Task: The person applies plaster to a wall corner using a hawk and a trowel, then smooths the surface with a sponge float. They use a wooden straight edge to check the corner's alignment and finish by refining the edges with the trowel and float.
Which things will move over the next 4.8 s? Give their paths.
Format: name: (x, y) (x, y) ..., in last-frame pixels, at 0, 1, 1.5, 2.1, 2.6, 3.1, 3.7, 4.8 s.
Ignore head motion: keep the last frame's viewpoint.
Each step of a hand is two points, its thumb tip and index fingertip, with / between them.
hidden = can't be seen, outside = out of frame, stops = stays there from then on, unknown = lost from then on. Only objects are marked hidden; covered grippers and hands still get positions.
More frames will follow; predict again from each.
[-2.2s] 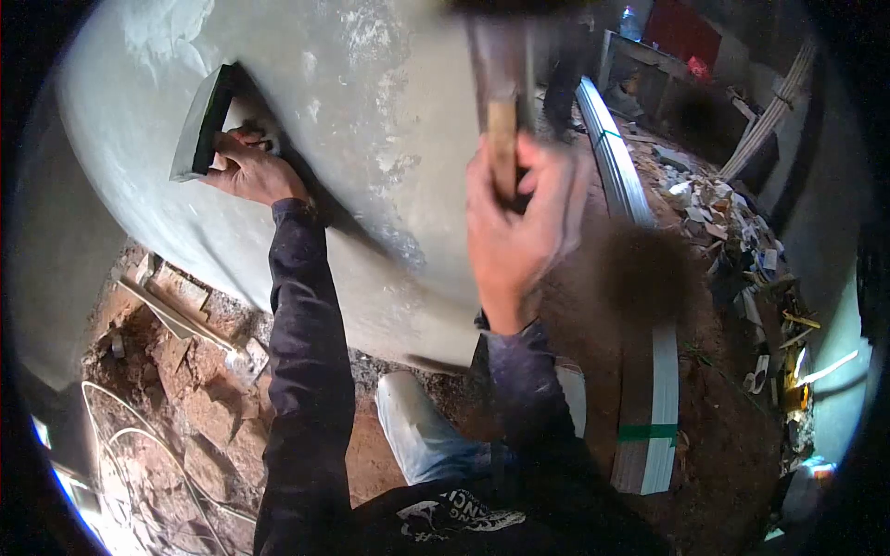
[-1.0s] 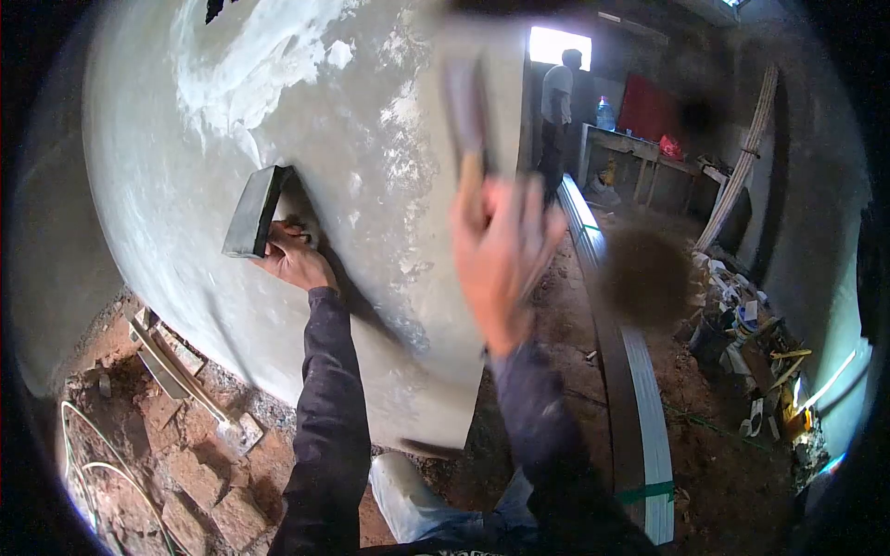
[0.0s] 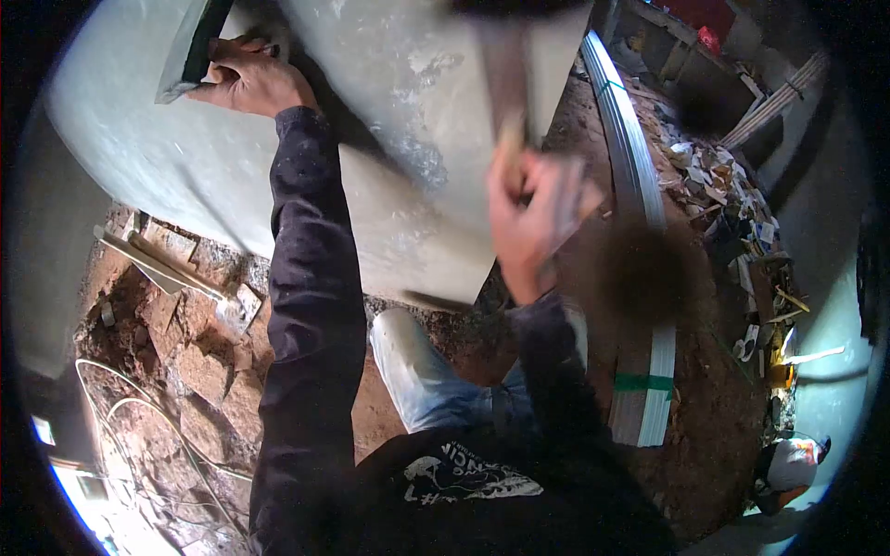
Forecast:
black sponge float: (196, 42) (198, 33) (192, 30) (151, 42) (159, 38) (139, 44) (146, 41) (416, 212)
long wooden-handled trowel: (509, 111) (568, 159) (527, 202) (511, 203) (492, 208) (501, 215) (574, 273) (521, 282)
left hand: (213, 42)/(172, 77) (209, 40)/(173, 77) (203, 40)/(165, 68) (151, 89)/(148, 67) (163, 85)/(148, 69) (153, 97)/(146, 74) (192, 47)/(181, 40) (426, 305)/(405, 276)
right hand: (503, 162)/(524, 168) (570, 187)/(581, 170) (525, 218)/(530, 208) (514, 230)/(520, 217) (505, 231)/(515, 218) (506, 236)/(513, 225) (578, 273)/(577, 271) (521, 287)/(527, 283)

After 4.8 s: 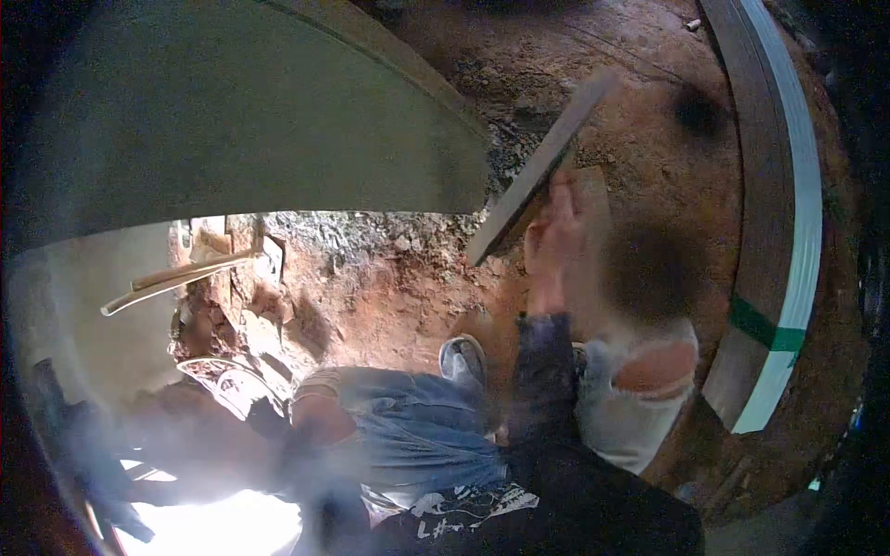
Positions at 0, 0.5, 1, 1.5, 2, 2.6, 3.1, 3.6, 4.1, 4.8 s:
black sponge float: (58, 410) (138, 396) (187, 420) (546, 146) (482, 152) (479, 151) (492, 154) (473, 125) (302, 190) (430, 168)
long wooden-handled trowel: (540, 170) (236, 475) (254, 458) (278, 418) (287, 408) (291, 398) (286, 406) (286, 413) (283, 417) (282, 430)
left hand: (133, 481)/(120, 430) (162, 414)/(148, 330) (215, 369)/(241, 341) (233, 354)/(247, 357) (224, 355)/(248, 379) (229, 342)/(252, 357) (227, 348)/(249, 366) (223, 353)/(241, 368) (223, 360)/(238, 380) (217, 381)/(235, 401)
right hand: (539, 183)/(556, 169) (268, 494)/(271, 484) (220, 457)/(205, 374) (568, 159)/(581, 135) (493, 143)/(499, 143) (488, 139)/(494, 138) (499, 139)/(501, 144) (486, 110)/(495, 100) (380, 172)/(385, 134) (465, 157)/(470, 133)

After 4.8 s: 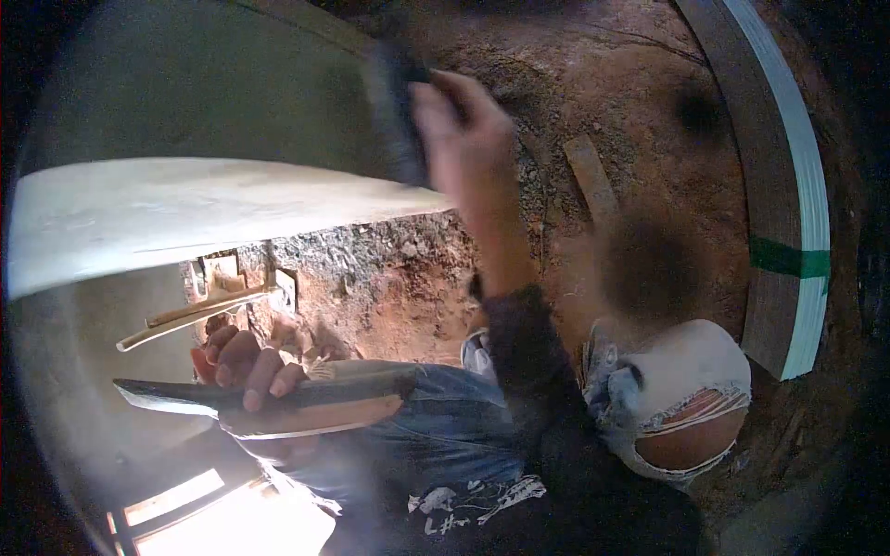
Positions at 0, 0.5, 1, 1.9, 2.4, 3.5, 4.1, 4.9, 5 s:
black sponge float: (400, 117) (534, 193) (508, 199) (530, 197) (296, 83) hidden hidden hidden (39, 280)
long wooden-handled trowel: (267, 403) (263, 423) (258, 430) (256, 433) (244, 373) (250, 351) (247, 355) stops
left hand: (201, 346)/(214, 362) (197, 354)/(202, 374) (199, 363)/(202, 383) (197, 366)/(196, 376) (213, 350)/(217, 342) (225, 329)/(226, 321) (223, 331)/(221, 324) stops
right hand: (428, 95)/(433, 84) (545, 180)/(546, 171) (513, 182)/(515, 177) (539, 193)/(531, 175) (370, 115)/(351, 15) unknown

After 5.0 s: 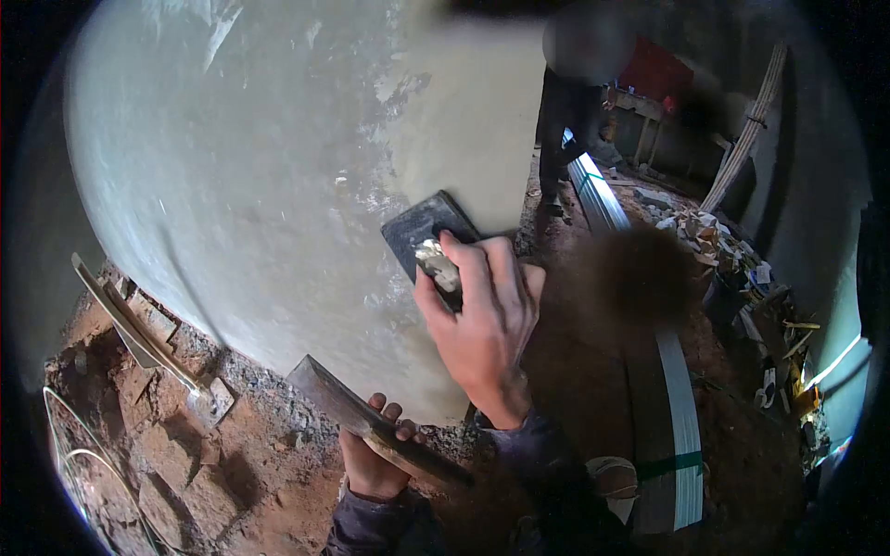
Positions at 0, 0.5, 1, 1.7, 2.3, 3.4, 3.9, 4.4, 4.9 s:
black sponge float: (435, 246) (560, 223) (518, 262) (563, 97) (553, 42) (556, 130) (510, 157) (588, 155) (568, 178)
long wooden-handled trowel: (375, 427) (378, 432) (383, 430) (394, 429) (393, 423) stops
left hand: (351, 403)/(375, 399) (352, 408)/(382, 399) (357, 405)/(385, 397) stops
right hand: (450, 260)/(472, 219) (551, 236)/(584, 198) (544, 235)/(538, 227) (589, 102)/(567, 111) (589, 38)/(569, 48) (547, 145)/(591, 115) (494, 203)/(521, 168) (601, 162)/(599, 149) (589, 190)/(573, 182)

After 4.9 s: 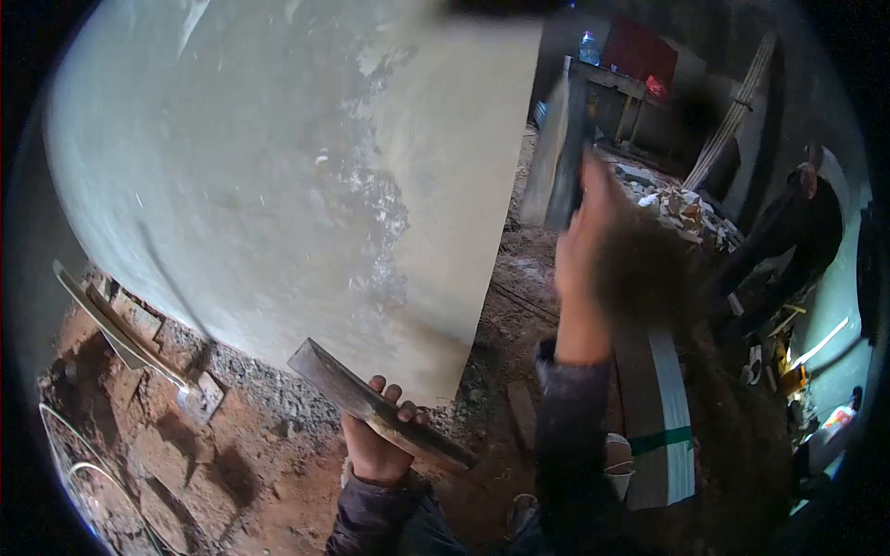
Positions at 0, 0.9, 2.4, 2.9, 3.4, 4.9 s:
black sponge float: (558, 153) (512, 314) (453, 354) (454, 365) (449, 373) (474, 379)
long wooden-handled trowel: (378, 410) (380, 416) (342, 439) (338, 441) (346, 439) (393, 450)
left hand: (351, 388)/(377, 380) (348, 383)/(382, 384) (310, 397)/(341, 391) (304, 397)/(337, 396) (309, 396)/(342, 393) (353, 394)/(377, 401)
right hand: (580, 165)/(562, 157) (515, 311)/(525, 303) (442, 376)/(460, 363) (440, 386)/(457, 376) (434, 394)/(446, 383) (477, 376)/(478, 369)

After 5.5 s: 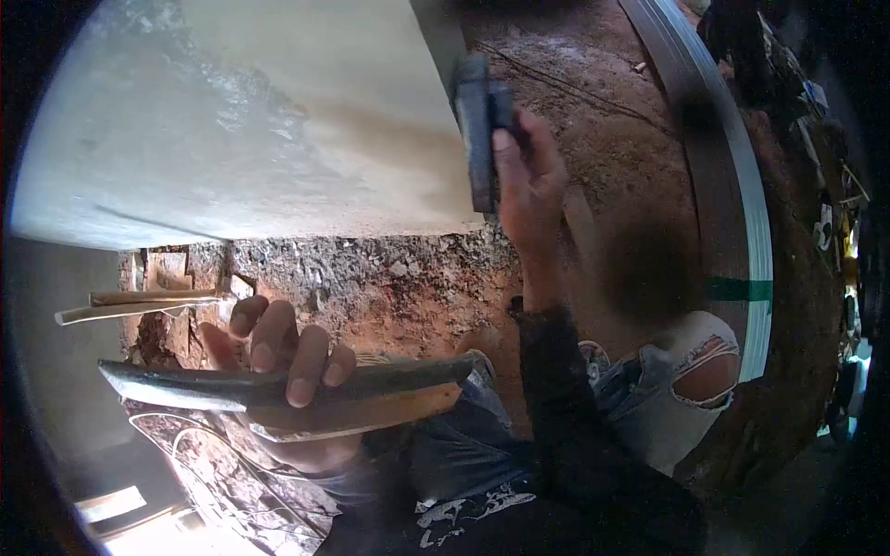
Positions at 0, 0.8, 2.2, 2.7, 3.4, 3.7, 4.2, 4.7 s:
black sponge float: (480, 132) (423, 212) (264, 136) (197, 148) (196, 68) (392, 112) (315, 132) (486, 52)
long wooden-handled trowel: (285, 395) (278, 438) (273, 449) (264, 457) (265, 446) (266, 455) (270, 448) (283, 442)
left hand: (211, 326)/(233, 318) (201, 362)/(218, 375) (197, 380)/(215, 399) (191, 382)/(208, 401) (198, 375)/(212, 388) (197, 378)/(212, 397) (202, 367)/(222, 381) (222, 354)/(242, 371)
right hand: (505, 136)/(505, 120) (414, 237)/(433, 225) (281, 185)/(303, 157) (226, 180)/(234, 150) (207, 123)/(226, 92) (348, 149)/(408, 138) (326, 177)/(346, 146) (515, 33)/(515, 11)

